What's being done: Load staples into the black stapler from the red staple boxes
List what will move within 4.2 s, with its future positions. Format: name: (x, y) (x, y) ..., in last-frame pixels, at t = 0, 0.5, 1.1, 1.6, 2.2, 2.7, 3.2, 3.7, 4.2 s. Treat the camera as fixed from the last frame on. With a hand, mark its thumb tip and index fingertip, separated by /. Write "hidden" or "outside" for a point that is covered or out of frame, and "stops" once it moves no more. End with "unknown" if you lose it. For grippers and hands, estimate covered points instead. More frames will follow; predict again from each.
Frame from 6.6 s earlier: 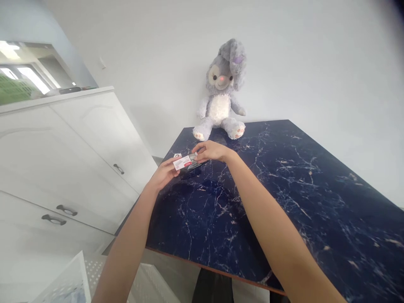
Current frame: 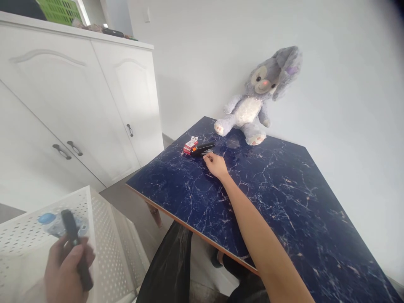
right hand: (205, 157)/(205, 162) (198, 159)/(194, 161) (174, 182)/(176, 170) (176, 179)/(176, 171) (180, 178)/(178, 172) (182, 180)/(178, 172) (179, 181)/(178, 171) (179, 184)/(177, 171) (182, 178)/(179, 172)

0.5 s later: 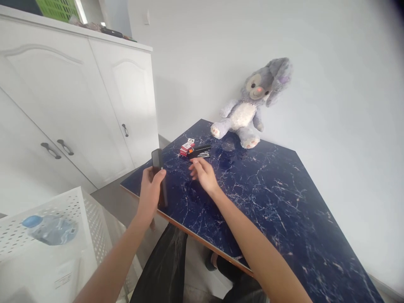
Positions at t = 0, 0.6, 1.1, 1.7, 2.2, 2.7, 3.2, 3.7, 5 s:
right hand: (195, 160)/(191, 162) (171, 182)/(173, 170) (173, 179)/(173, 171) (177, 178)/(175, 173) (179, 180)/(176, 172) (176, 181)/(175, 171) (177, 184)/(175, 171) (179, 178)/(176, 172) (177, 187)/(174, 172)

